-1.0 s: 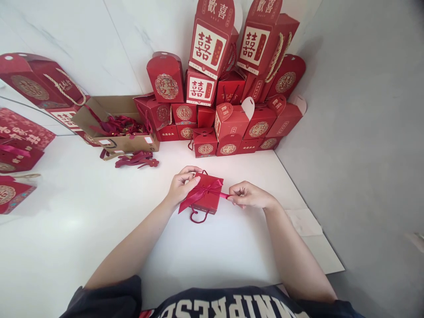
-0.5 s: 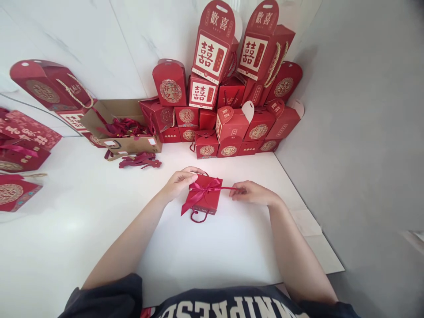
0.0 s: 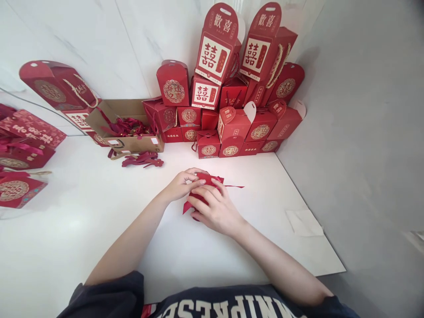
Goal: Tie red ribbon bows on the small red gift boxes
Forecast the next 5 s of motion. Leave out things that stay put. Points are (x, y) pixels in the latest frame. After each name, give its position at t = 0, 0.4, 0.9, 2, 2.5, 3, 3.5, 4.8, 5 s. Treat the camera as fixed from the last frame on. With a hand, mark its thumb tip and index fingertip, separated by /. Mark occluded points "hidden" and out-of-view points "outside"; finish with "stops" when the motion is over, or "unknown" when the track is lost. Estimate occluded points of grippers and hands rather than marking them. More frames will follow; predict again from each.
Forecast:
small red gift box with ribbon bow: (207, 187) (205, 193) (206, 193) (206, 194) (205, 196) (210, 185) (212, 186) (186, 194) (187, 194)
left hand: (206, 182)/(202, 192) (210, 188)/(211, 187) (212, 189)/(205, 191) (203, 186)/(198, 190) (202, 191)/(192, 187) (196, 187)/(184, 199) (202, 193)/(198, 197) (170, 167)/(165, 167) (191, 203)/(177, 173)
right hand: (196, 209)/(191, 202) (212, 210)/(208, 211) (230, 191)/(227, 182) (242, 201)/(237, 205) (211, 183)/(213, 185) (218, 178)/(221, 187) (221, 175)/(227, 183) (224, 195)/(211, 187) (229, 200)/(218, 194)

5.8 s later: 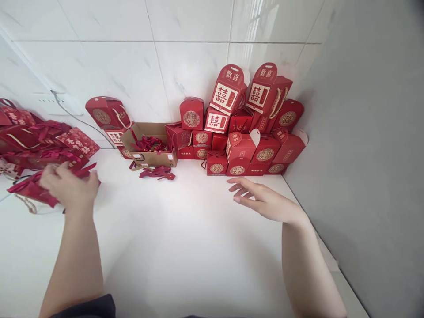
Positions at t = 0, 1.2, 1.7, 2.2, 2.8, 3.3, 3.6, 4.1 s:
small red gift box with cord handles: (179, 137) (179, 137) (180, 133) (180, 140) (210, 192) (206, 198) (208, 200) (207, 202)
left hand: (104, 165)/(97, 166) (211, 182)/(205, 170) (184, 140)/(166, 121) (187, 135)/(168, 127) (202, 200)/(196, 168) (203, 189)/(209, 184) (204, 203)/(209, 178) (200, 199)/(211, 184)
right hand: (236, 199)/(228, 187) (215, 194)/(212, 186) (218, 192)/(214, 187) (219, 192)/(215, 187) (231, 182)/(226, 180) (217, 206)/(216, 205) (221, 213)/(214, 219) (216, 219)/(213, 218)

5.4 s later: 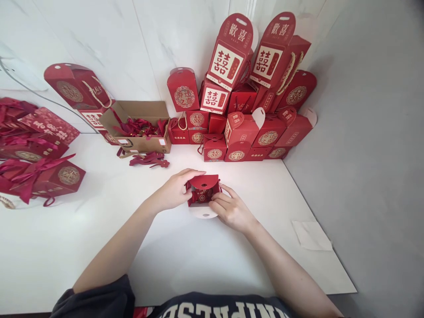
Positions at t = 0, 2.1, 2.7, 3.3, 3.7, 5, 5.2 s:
red satin ribbon: hidden (122, 104) (123, 105) (112, 93) (198, 175) (221, 187) (220, 189)
left hand: (188, 190)/(207, 174) (124, 103)/(123, 105) (123, 94)/(118, 96) (113, 70)/(99, 31) (195, 173)/(211, 150) (206, 176)/(203, 180) (217, 189)/(216, 184)
right hand: (216, 203)/(211, 208) (210, 199)/(203, 184) (211, 200)/(204, 185) (209, 201)/(205, 185) (210, 170)/(202, 171) (213, 186)/(215, 194) (219, 182)/(223, 198)

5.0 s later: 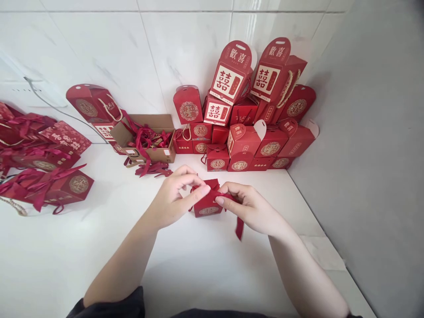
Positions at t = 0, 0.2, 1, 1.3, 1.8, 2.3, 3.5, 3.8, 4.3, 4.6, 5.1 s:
red satin ribbon: (224, 199) (223, 201) (230, 209) (233, 218) (231, 218) (239, 217) (224, 230) (224, 231) (226, 230) (226, 201) (233, 216)
left hand: (209, 188)/(207, 192) (220, 201)/(219, 196) (221, 231)/(225, 235) (217, 259)/(220, 262) (204, 284)/(229, 281) (208, 217)/(201, 228) (205, 193)/(207, 199) (208, 195)/(207, 204) (208, 186)/(208, 193) (204, 178)/(209, 179) (202, 186)/(207, 178)
right hand: (217, 198)/(219, 206) (222, 195)/(227, 210) (241, 186)/(249, 199) (250, 179)/(259, 191) (259, 165)/(263, 170) (235, 189)/(228, 190) (210, 201)/(220, 215) (212, 201)/(221, 216) (218, 194)/(224, 209) (215, 190)/(208, 190) (216, 182)/(213, 189)

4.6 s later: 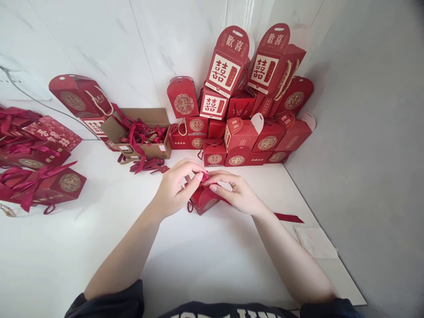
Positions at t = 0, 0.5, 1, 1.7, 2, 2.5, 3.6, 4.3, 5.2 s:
small red gift box with cord handles: (205, 197) (208, 198) (210, 203) (209, 204) (210, 204) (212, 205) (209, 204) (211, 205) (217, 217)
red satin ribbon: (222, 196) (230, 211) (230, 211) (230, 212) (230, 212) (222, 202) (222, 201) (229, 194) (236, 191)
left hand: (199, 173)/(204, 175) (198, 182)/(203, 174) (197, 190)/(205, 187) (199, 189)/(205, 189) (198, 186)/(199, 191) (148, 178)/(147, 177) (205, 192)/(194, 197) (191, 196)/(178, 200) (187, 178)/(193, 169)
right hand: (211, 186)/(204, 186) (212, 177)/(209, 185) (207, 183)/(203, 190) (207, 187)/(199, 187) (206, 187)/(198, 189) (237, 180)/(232, 182) (227, 205)/(230, 208) (256, 186)/(260, 194) (284, 146)/(279, 154)

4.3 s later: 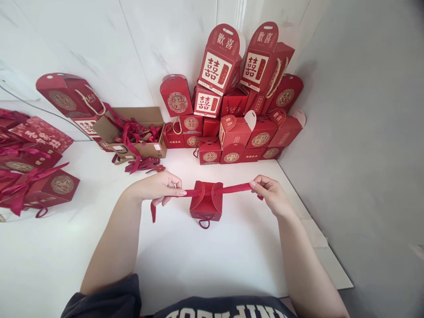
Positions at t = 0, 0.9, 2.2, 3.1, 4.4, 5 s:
small red gift box with cord handles: (207, 201) (211, 211) (211, 208) (212, 207) (215, 208) (218, 209)
red satin ribbon: (224, 190) (229, 185) (209, 176) (225, 166) (225, 169) (234, 167)
left hand: (186, 194)/(174, 198) (181, 174)/(187, 166) (215, 161)/(207, 169) (210, 209)/(225, 168) (213, 198)/(217, 197) (220, 201)/(224, 200)
right hand: (250, 182)/(254, 189) (273, 142)/(269, 150) (217, 167)/(212, 171) (230, 157)/(227, 159) (239, 143)/(235, 151) (250, 141)/(247, 146)

